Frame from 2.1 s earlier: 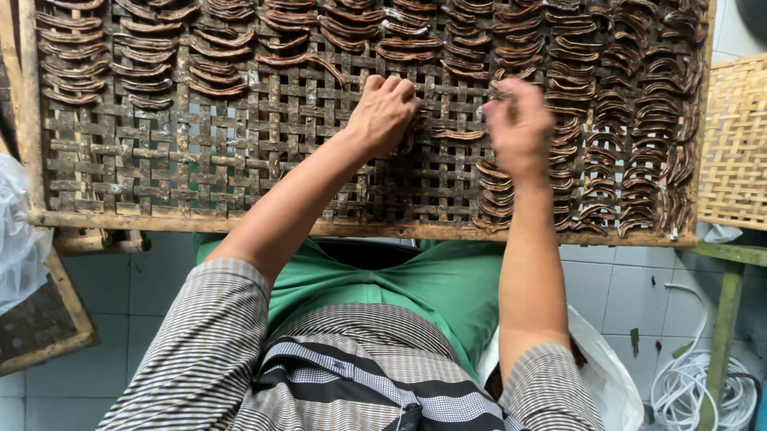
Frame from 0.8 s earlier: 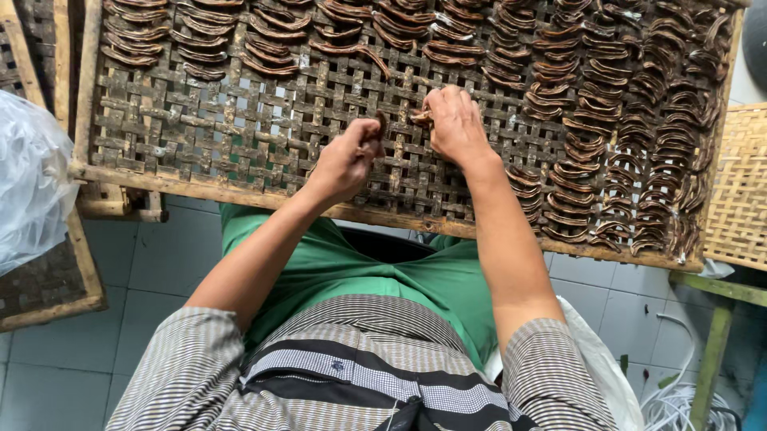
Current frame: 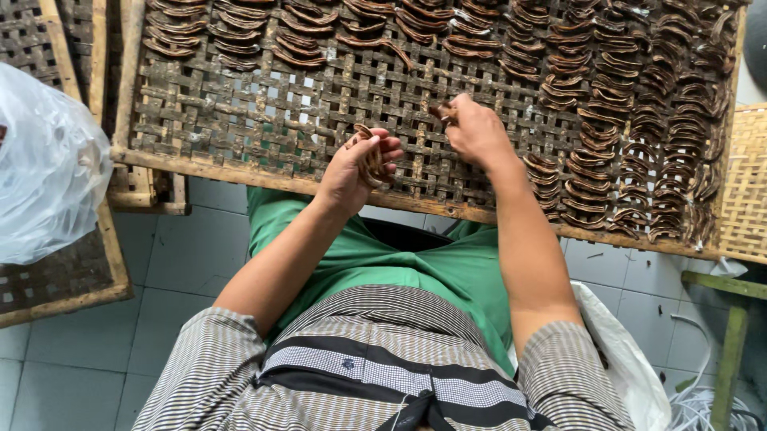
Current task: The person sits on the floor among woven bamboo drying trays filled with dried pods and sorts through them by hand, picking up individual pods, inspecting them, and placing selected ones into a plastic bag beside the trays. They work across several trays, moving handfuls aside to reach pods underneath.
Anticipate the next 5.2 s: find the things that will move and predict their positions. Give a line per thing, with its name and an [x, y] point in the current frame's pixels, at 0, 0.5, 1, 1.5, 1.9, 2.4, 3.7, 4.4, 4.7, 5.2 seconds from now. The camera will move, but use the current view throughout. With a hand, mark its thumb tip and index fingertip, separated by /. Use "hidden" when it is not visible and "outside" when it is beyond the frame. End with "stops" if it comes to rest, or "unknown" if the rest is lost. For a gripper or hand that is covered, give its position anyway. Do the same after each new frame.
bunch of dried brown pods: [373, 158] [347, 138] outside outside stops
handful of curved brown pods: hidden hidden hidden hidden [390, 46] [399, 48] [426, 35] [429, 22] [391, 55] [382, 25]
left hand: [371, 136]/[383, 131] [342, 109]/[353, 100] outside [48, 63]/[39, 65] [264, 22]/[270, 13] [269, 9]/[267, 6] outside outside [367, 34]/[383, 50] [222, 51]/[225, 54]
right hand: [449, 123]/[451, 107] [375, 122]/[378, 98] [518, 135]/[521, 127] [439, 121]/[443, 111] [311, 73]/[314, 67] [404, 51]/[416, 30] [424, 38]/[433, 23] [420, 31]/[420, 30] [397, 68]/[392, 52] [386, 26]/[378, 10]

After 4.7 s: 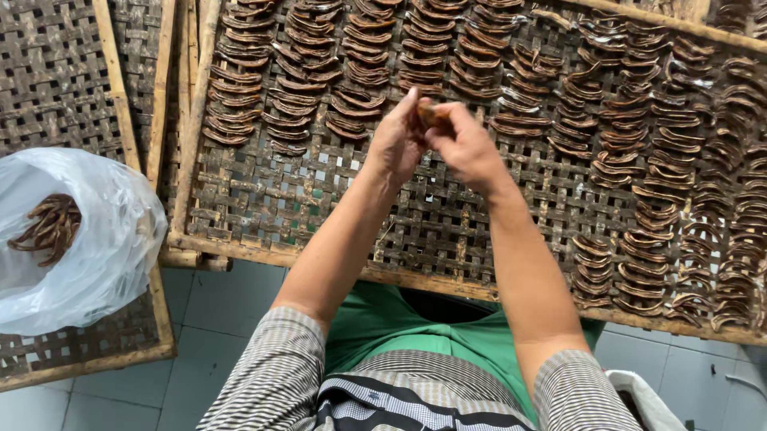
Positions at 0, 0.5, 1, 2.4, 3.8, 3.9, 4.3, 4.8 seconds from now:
large woven bamboo drying tray: [485, 134] [485, 134] [503, 131] [457, 164] [493, 159] stops
handful of curved brown pods: [431, 116] [421, 85] [539, 206] [592, 336] [572, 224] [562, 224] [589, 217] [574, 214]
small bunch of dried brown pods: hidden hidden hidden [523, 273] [512, 271] [507, 273] [510, 269] [495, 217]
left hand: [407, 93]/[422, 107] [268, 114]/[270, 116] [151, 172]/[143, 160] [112, 118]/[107, 108] [516, 269]/[515, 258] [504, 270]/[507, 265] [506, 273]/[515, 264] [505, 211]/[509, 200]
right hand: [437, 130]/[432, 114] [425, 84]/[418, 69] [530, 210]/[540, 193] [577, 333]/[589, 322] [584, 226]/[584, 214] [572, 229]/[569, 219] [596, 219]/[602, 199] [584, 227]/[584, 214]

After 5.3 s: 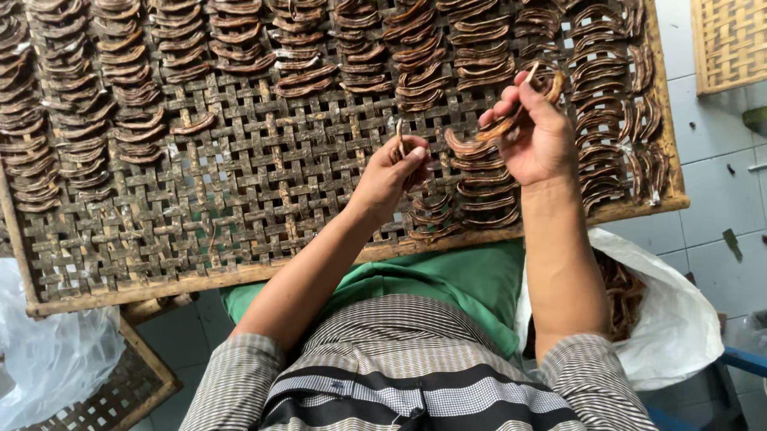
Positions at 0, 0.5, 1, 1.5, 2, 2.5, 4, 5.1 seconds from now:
handful of curved brown pods: [518, 114] [513, 132] [443, 159] [461, 144] [432, 215] [476, 151] [486, 173] [477, 184]
small bunch of dried brown pods: [407, 158] [403, 162] [362, 182] [294, 184] [320, 206] [350, 233] [452, 220] [407, 169]
left hand: [422, 151]/[426, 148] [406, 142]/[422, 147] [381, 181]/[368, 175] [313, 175]/[300, 165] [331, 203]/[344, 182] [363, 232]/[378, 219] [440, 215]/[441, 205] [417, 163]/[424, 168]
right hand: [527, 84]/[519, 79] [546, 105]/[540, 94] [447, 135]/[444, 126] [438, 146]/[451, 140] [447, 204]/[432, 198] [494, 136]/[481, 131] [489, 171]/[488, 154] [497, 178]/[480, 164]

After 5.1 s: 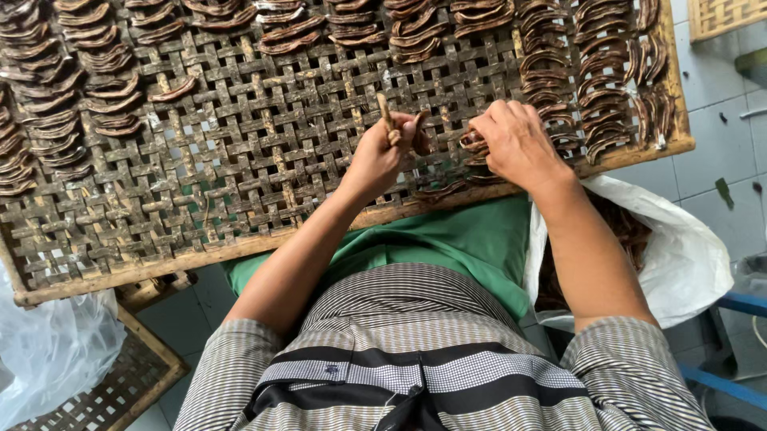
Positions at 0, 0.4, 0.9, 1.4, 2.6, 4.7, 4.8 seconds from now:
handful of curved brown pods: [476, 144] [483, 143] [483, 149] [482, 147] [374, 88] hidden hidden
small bunch of dried brown pods: [403, 132] [387, 140] [390, 140] [394, 145] [372, 98] hidden hidden
left hand: [414, 124]/[421, 130] [411, 150]/[421, 138] [406, 133]/[422, 121] [412, 153]/[415, 113] [398, 96]/[387, 65] [207, 181]/[191, 171] [294, 176]/[291, 169]
right hand: [496, 136]/[478, 122] [506, 137]/[488, 121] [500, 144]/[488, 135] [501, 143]/[469, 128] [421, 92]/[390, 52] [511, 157]/[513, 146] [498, 164]/[499, 152]

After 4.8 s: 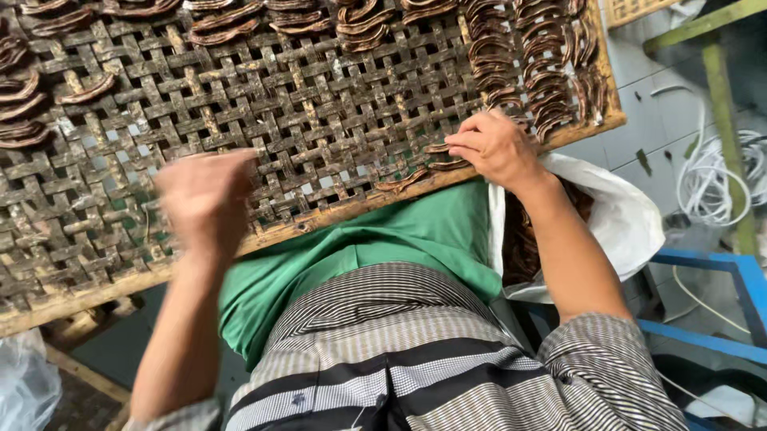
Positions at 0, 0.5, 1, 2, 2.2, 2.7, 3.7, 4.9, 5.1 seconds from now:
bundle of dried brown pods: [404, 181] [403, 173] [369, 147] [410, 99] [455, 152] [463, 155] [452, 156] [384, 142] [386, 150]
left hand: [245, 179]/[241, 172] [399, 186]/[389, 178] [362, 133]/[362, 137] [428, 100]/[422, 98] [454, 158]/[449, 146] [450, 175]/[451, 163] [437, 168]/[438, 158] [386, 117]/[387, 129] [393, 126]/[393, 131]
right hand: [454, 151]/[453, 139] [521, 84]/[521, 77] [508, 124]/[497, 116] [512, 71]/[510, 70] [484, 84]/[478, 70] [499, 85]/[501, 72] [469, 77]/[470, 54] [475, 84]/[474, 67] [477, 82]/[478, 72]

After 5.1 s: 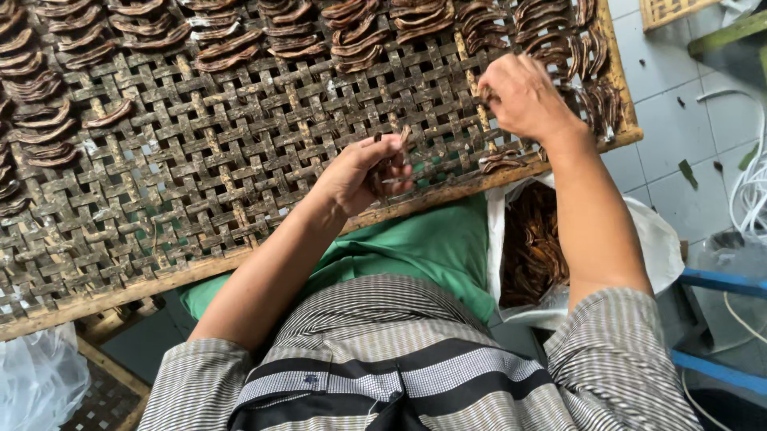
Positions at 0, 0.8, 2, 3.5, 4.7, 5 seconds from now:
bundle of dried brown pods: [386, 165] [381, 163] outside hidden hidden hidden
cluster of dark curved pods: [554, 60] [554, 60] hidden [527, 103] [533, 131] [532, 139]
left hand: [394, 141]/[395, 146] [381, 140]/[390, 135] outside [353, 144]/[348, 115] [349, 152]/[344, 126] [365, 155]/[363, 130]
right hand: [487, 95]/[487, 85] [518, 150]/[488, 137] [453, 90]/[464, 64] [539, 95]/[529, 90] [542, 122]/[532, 116] [557, 131]/[534, 125]

